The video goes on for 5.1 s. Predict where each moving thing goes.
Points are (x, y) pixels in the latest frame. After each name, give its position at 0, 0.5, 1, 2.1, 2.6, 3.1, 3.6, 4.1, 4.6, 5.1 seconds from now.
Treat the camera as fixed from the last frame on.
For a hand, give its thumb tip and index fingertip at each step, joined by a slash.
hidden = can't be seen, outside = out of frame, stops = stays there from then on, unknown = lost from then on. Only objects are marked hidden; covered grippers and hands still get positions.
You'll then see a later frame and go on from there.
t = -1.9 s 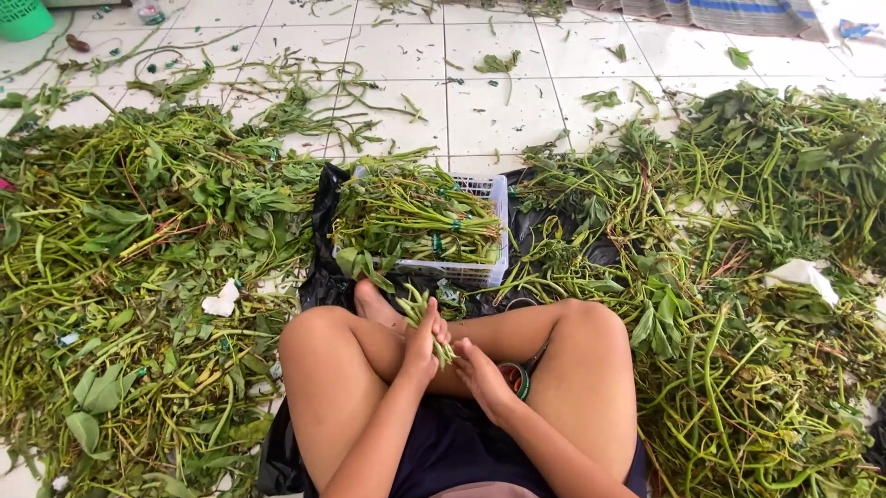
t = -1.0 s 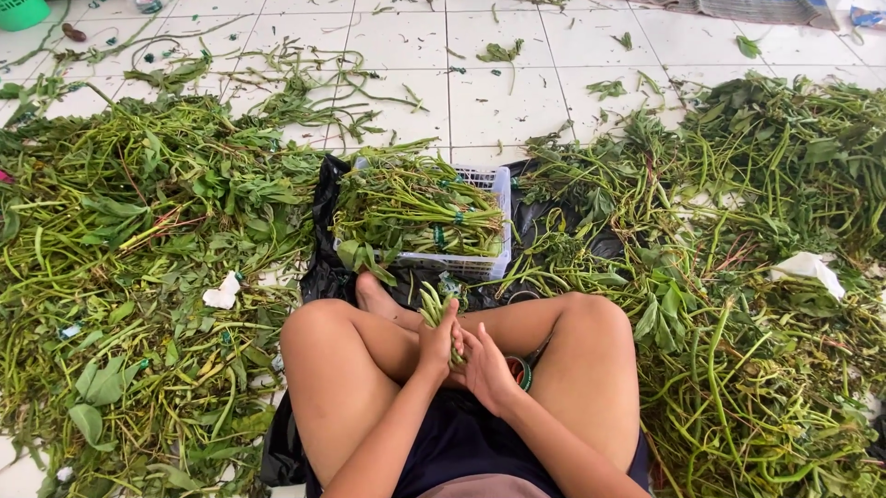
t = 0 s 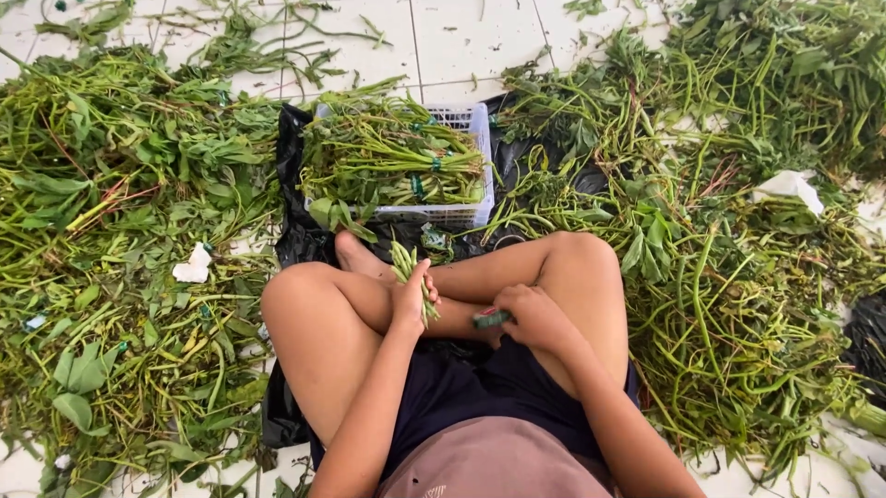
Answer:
bunch of green stems: (414, 281) (425, 280) (428, 278) (424, 275) (424, 276) (432, 277) (435, 268) stops
roll of green tape: (491, 320) (479, 278) (470, 274) (477, 263) (465, 259) (477, 262) (470, 274) (476, 277) (468, 280) (454, 280)
left hand: (426, 263)/(425, 281) (445, 264)/(443, 280) (447, 259)/(450, 272) (456, 263)/(441, 271) (438, 255)/(434, 274) (462, 273)/(448, 283) (462, 280)/(444, 277) (448, 269)/(438, 274) (454, 267)/(441, 274) (461, 269)/(450, 266)
right hand: (503, 328)/(501, 316) (493, 273)/(484, 290) (485, 269)/(472, 259) (502, 255)/(484, 250) (482, 265)/(487, 246) (480, 260)/(499, 248) (468, 273)/(488, 254) (476, 274)/(481, 262) (468, 280)/(474, 274) (458, 287)/(465, 277)

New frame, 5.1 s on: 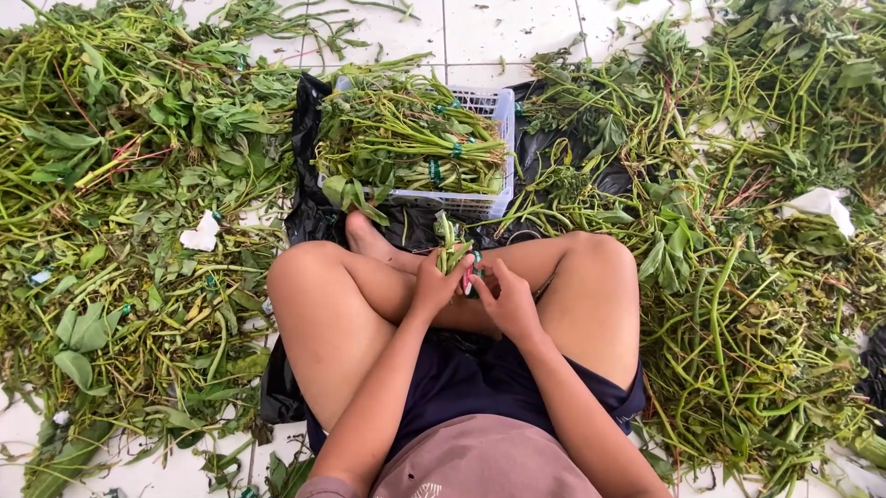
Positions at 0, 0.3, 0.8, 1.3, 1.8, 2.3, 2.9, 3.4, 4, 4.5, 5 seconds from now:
roll of green tape: (471, 273) (470, 278) (462, 289) stops
right hand: (472, 280)/(480, 269) (478, 276)/(475, 267) (472, 283)/(470, 278) (477, 280)/(478, 277) (474, 285)/(479, 282) (477, 287)/(481, 281) (477, 289)/(479, 290) (477, 287)/(481, 280) (486, 280)/(481, 273) (475, 289)/(471, 278) (472, 288)/(469, 283)

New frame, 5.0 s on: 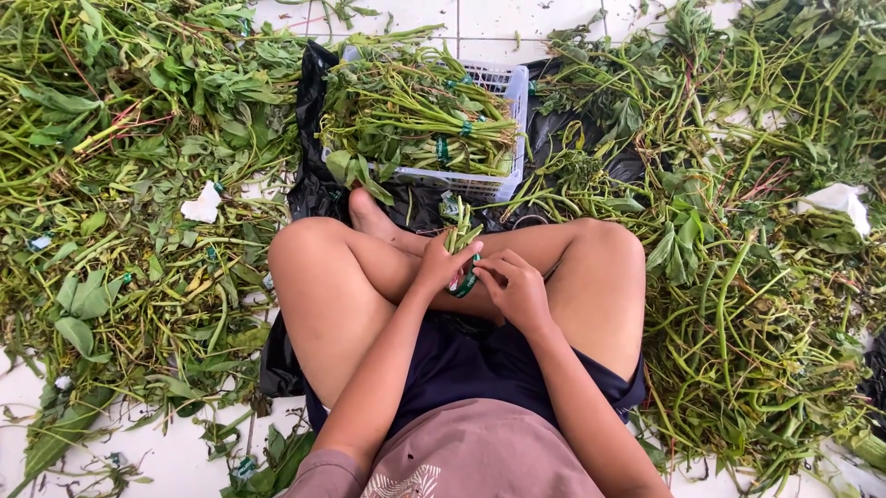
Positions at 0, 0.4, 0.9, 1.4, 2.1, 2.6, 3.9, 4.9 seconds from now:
bunch of green stems: (460, 237) (462, 238) (466, 237) (463, 237) (460, 240) (454, 238) (464, 257) (470, 261)
roll of green tape: (465, 278) (466, 280) (463, 284) (466, 278) (474, 278) (479, 272) (487, 256) (485, 261)
left hand: (483, 243)/(467, 247) (486, 247)/(469, 247) (484, 250)/(471, 237) (481, 247)/(470, 238) (490, 244)/(478, 254) (487, 253)/(472, 259) (490, 280)/(477, 262) (485, 286)/(477, 265)
right hand: (478, 271)/(475, 266) (479, 271)/(482, 269) (477, 274)/(482, 273) (478, 278)/(484, 275) (494, 266)/(494, 265) (507, 256)/(507, 257) (501, 249)/(502, 254) (492, 259)/(495, 256)

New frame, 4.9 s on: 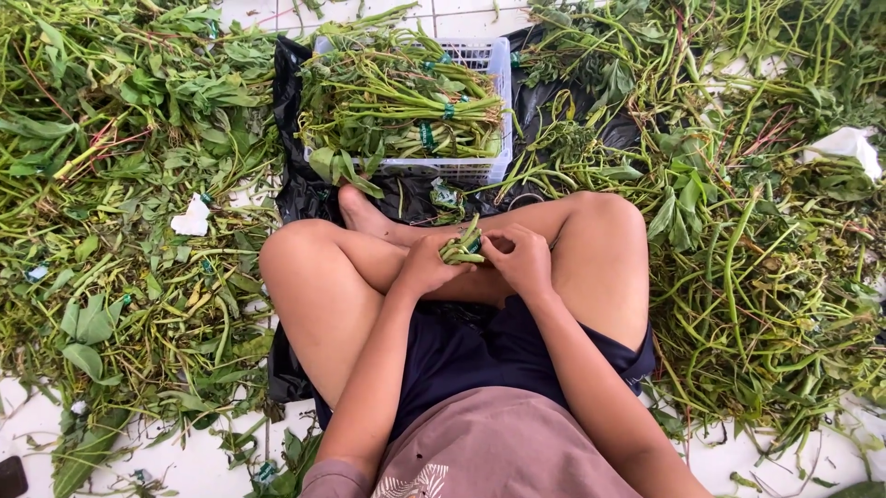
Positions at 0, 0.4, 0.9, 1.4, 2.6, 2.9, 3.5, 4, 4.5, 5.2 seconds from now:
bunch of green stems: (461, 246) (441, 227) (444, 221) (451, 222) (451, 224) (451, 225) (451, 224) (447, 220) (447, 228) (460, 240)
roll of green tape: (476, 245) (462, 252) (461, 252) (465, 253) (468, 258) (469, 262) (470, 261) (472, 247) (480, 251) (473, 266)
left hand: (479, 270)/(469, 249) (459, 248)/(450, 232) (460, 236)/(455, 228) (463, 242)/(460, 225) (468, 240)/(462, 232) (466, 243)/(460, 238) (466, 247)/(461, 242) (464, 243)/(462, 241) (459, 242)/(459, 234) (482, 251)/(472, 239)
right hand: (484, 242)/(486, 238) (476, 256)/(472, 236) (474, 254)/(469, 243) (478, 251)/(478, 247) (482, 252)/(490, 245) (486, 255)/(487, 229) (482, 248)/(481, 247) (512, 231)/(508, 230) (510, 239)/(507, 232) (496, 246)/(504, 206)

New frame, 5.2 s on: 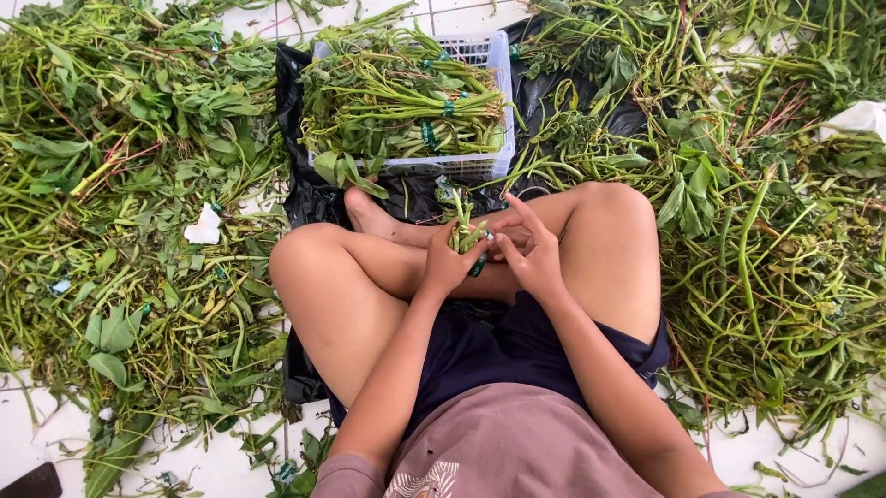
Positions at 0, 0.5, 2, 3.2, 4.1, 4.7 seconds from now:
bunch of green stems: (465, 232) (464, 232) (555, 241) (476, 224) (561, 238) (577, 234)
roll of green tape: (479, 259) (477, 260) (583, 246) (514, 229) (602, 249) (612, 247)
left hand: (487, 243)/(477, 231) (489, 239)/(473, 231) (585, 251)/(572, 241) (520, 228)/(498, 226) (602, 243)/(580, 246) (627, 252)/(603, 248)
right hand: (500, 237)/(507, 197) (497, 237)/(502, 197) (630, 253)/(635, 243) (528, 224)/(525, 218) (658, 258)/(662, 239) (647, 256)/(672, 246)

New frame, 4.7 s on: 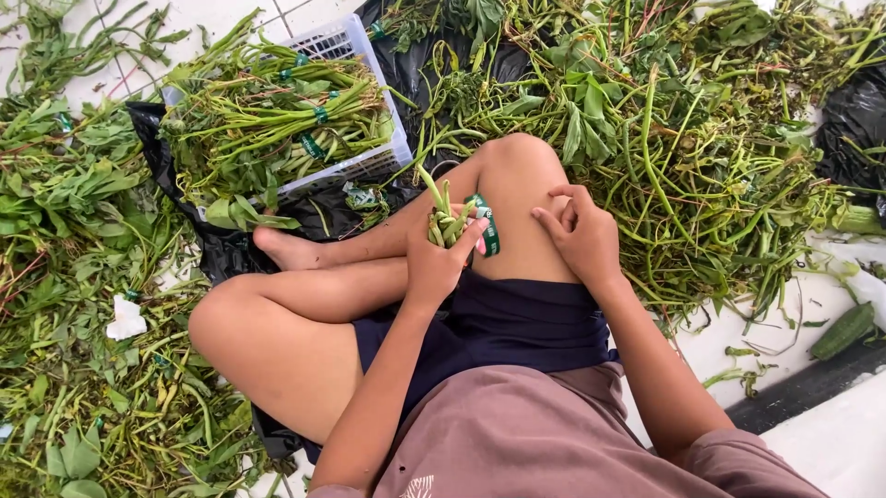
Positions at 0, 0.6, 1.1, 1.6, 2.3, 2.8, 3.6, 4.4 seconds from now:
bunch of green stems: (446, 223) (417, 226) (338, 247) (321, 264) (311, 266) (311, 257) (336, 270) (335, 267)
roll of green tape: (483, 225) (459, 231) (382, 255) (364, 265) (356, 264) (362, 258) (369, 270) (369, 271)
left hand: (498, 225)/(476, 228) (466, 227)/(443, 232) (380, 241)/(361, 244) (358, 252)/(346, 254) (344, 250)/(334, 256) (338, 247)/(323, 249) (326, 241)/(349, 254) (350, 245)/(358, 259)
right hand: (536, 215)/(557, 197) (489, 229)/(497, 209) (383, 260)/(370, 257) (368, 264)/(362, 258) (362, 268)/(356, 259) (364, 261)/(363, 256) (359, 258)/(365, 261) (361, 253)/(368, 257)

